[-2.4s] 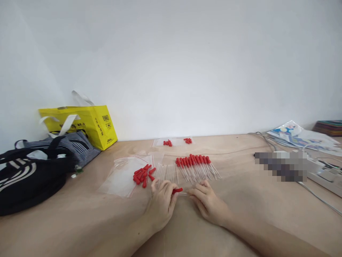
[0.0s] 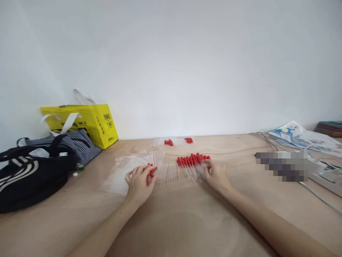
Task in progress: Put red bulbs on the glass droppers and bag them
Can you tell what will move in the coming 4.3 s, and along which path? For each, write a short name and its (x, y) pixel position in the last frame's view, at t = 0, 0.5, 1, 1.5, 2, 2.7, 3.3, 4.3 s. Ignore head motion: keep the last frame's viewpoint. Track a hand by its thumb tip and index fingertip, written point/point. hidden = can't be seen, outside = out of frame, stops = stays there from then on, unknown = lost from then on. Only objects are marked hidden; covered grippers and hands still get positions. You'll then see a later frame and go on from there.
pile of red rubber bulbs: (149, 171) (148, 172) (148, 174) (155, 173) (160, 177) stops
stack of clear zip bags: (122, 173) (122, 173) (121, 174) (130, 174) (134, 177) stops
red rubber bulb: hidden hidden hidden hidden (167, 165) (169, 155) (167, 179) (175, 193)
clear glass dropper tube: hidden hidden hidden hidden hidden hidden (194, 179) (187, 192)
left hand: (154, 175)/(155, 170) (150, 175)/(149, 172) (147, 170)/(148, 166) (157, 175)/(159, 167) (159, 172)/(160, 167) (172, 156)/(172, 152) (168, 180)/(167, 178) (177, 196)/(179, 195)
right hand: (207, 167)/(204, 163) (212, 169)/(211, 163) (211, 167)/(210, 164) (203, 172)/(201, 174) (181, 171)/(183, 171) (181, 170)/(183, 172) (201, 181)/(195, 181) (200, 197)/(185, 192)

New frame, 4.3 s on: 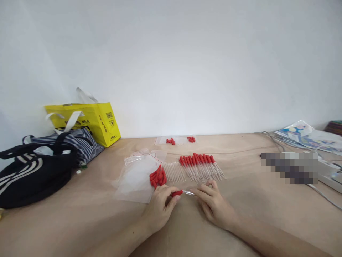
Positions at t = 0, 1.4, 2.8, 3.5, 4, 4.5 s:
red rubber bulb: (177, 193) (177, 200) (181, 163) hidden hidden hidden
clear glass dropper tube: (189, 193) (186, 199) (184, 172) hidden hidden hidden
clear glass dropper tube: hidden hidden hidden hidden (182, 171) (188, 183)
left hand: (179, 197)/(181, 196) (182, 200)/(183, 202) (164, 188)/(161, 185) (165, 186)/(165, 186) (165, 187)/(167, 188) (167, 185)/(173, 182)
right hand: (202, 197)/(188, 192) (192, 199)/(187, 202) (184, 171)/(184, 172) (181, 171)/(184, 173) (184, 169)/(185, 175) (199, 184)/(199, 191)

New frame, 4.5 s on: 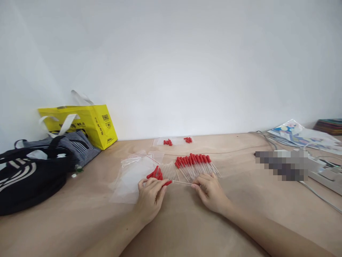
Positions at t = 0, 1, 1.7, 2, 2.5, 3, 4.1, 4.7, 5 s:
red rubber bulb: (167, 183) (165, 188) (174, 195) (177, 196) (175, 193) (177, 193) (174, 164) stops
clear glass dropper tube: (184, 183) (177, 189) (184, 194) (186, 196) (186, 193) (186, 192) (178, 172) stops
left hand: (164, 186)/(170, 183) (170, 189)/(171, 190) (176, 195)/(178, 198) (180, 196)/(182, 201) (178, 195)/(180, 195) (179, 194)/(181, 197) (160, 183)/(161, 179) (161, 181)/(156, 182) (158, 179)/(156, 183)
right hand: (195, 184)/(196, 190) (192, 196)/(181, 190) (198, 195)/(188, 195) (195, 195)/(189, 199) (194, 193)/(189, 196) (193, 192)/(188, 197) (178, 170)/(178, 166) (178, 174)/(179, 173) (176, 174)/(178, 174)

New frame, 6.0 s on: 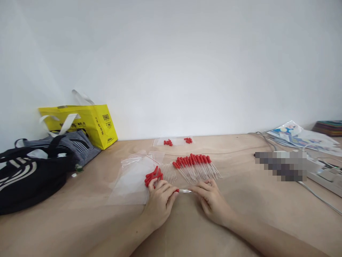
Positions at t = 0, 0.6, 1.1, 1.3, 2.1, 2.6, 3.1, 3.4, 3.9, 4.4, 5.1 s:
red rubber bulb: (176, 191) (177, 197) (177, 199) (175, 197) (178, 165) (178, 163) hidden hidden hidden hidden hidden
clear glass dropper tube: (185, 191) (185, 196) (184, 199) (183, 197) (182, 172) hidden hidden hidden hidden hidden hidden
red rubber bulb: hidden hidden hidden hidden hidden hidden hidden (153, 179) (164, 179) (170, 188) (172, 187)
clear glass dropper tube: hidden hidden hidden hidden hidden hidden hidden hidden (182, 178) (184, 190) (184, 188)
left hand: (176, 192)/(179, 193) (178, 197)/(180, 202) (180, 199)/(181, 204) (180, 198)/(180, 200) (159, 180)/(159, 175) (160, 181)/(158, 179) (156, 178)/(156, 178) (156, 176)/(156, 176) (163, 181)/(167, 180) (172, 189)/(175, 188) (171, 188)/(175, 188)
right hand: (202, 195)/(186, 188) (200, 199)/(188, 199) (192, 198)/(188, 203) (190, 197)/(185, 201) (183, 169)/(184, 173) (181, 168)/(182, 168) (175, 169)/(177, 171) (174, 170)/(176, 172) (190, 182)/(188, 185) (197, 194)/(187, 193) (201, 193)/(188, 188)

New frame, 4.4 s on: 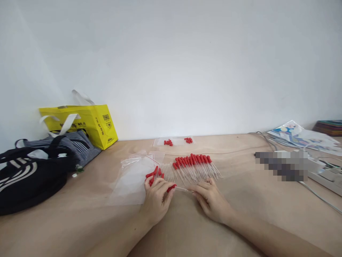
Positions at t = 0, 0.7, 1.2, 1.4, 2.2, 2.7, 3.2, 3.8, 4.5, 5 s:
red rubber bulb: (171, 188) (173, 187) (171, 187) (170, 188) (177, 199) (174, 194) (174, 195) (183, 167) (180, 163) hidden
clear glass dropper tube: (184, 190) (185, 188) (183, 187) (182, 187) (184, 199) (186, 193) (185, 195) (188, 175) hidden hidden
left hand: (173, 189)/(176, 188) (172, 188)/(176, 188) (172, 188)/(175, 187) (173, 189)/(175, 189) (181, 198)/(182, 203) (178, 196)/(179, 196) (179, 195)/(179, 198) (158, 176)/(159, 172) (159, 180)/(160, 177) (162, 181)/(160, 179)
right hand: (197, 194)/(188, 193) (202, 193)/(188, 188) (201, 194)/(186, 188) (195, 193)/(184, 189) (192, 197)/(187, 202) (195, 193)/(192, 197) (191, 194)/(189, 200) (189, 173)/(185, 169) (185, 169)/(184, 164) (177, 171)/(178, 173)

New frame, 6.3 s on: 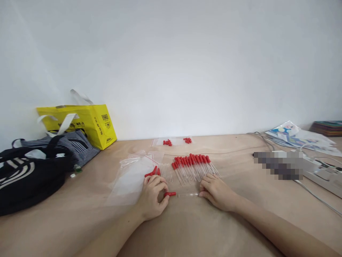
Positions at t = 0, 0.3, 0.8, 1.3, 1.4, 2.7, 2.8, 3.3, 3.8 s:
red rubber bulb: (170, 194) (170, 193) (169, 187) (171, 185) (171, 185) (176, 195) (176, 192) (175, 192) (177, 197)
clear glass dropper tube: (189, 195) (188, 195) (182, 185) (181, 184) (181, 183) (181, 194) (181, 191) (183, 192) (184, 196)
left hand: (166, 195)/(167, 195) (169, 196)/(174, 192) (170, 188)/(171, 189) (172, 187)/(175, 187) (171, 186)/(175, 186) (177, 194)/(180, 198) (177, 192)/(179, 196) (176, 193)/(179, 191) (179, 196)/(181, 199)
right hand: (200, 192)/(203, 194) (198, 195)/(200, 192) (188, 185)/(190, 188) (187, 186)/(183, 187) (188, 186)/(183, 185) (187, 196)/(181, 196) (186, 193)/(181, 193) (187, 191)/(187, 191) (192, 194)/(187, 197)

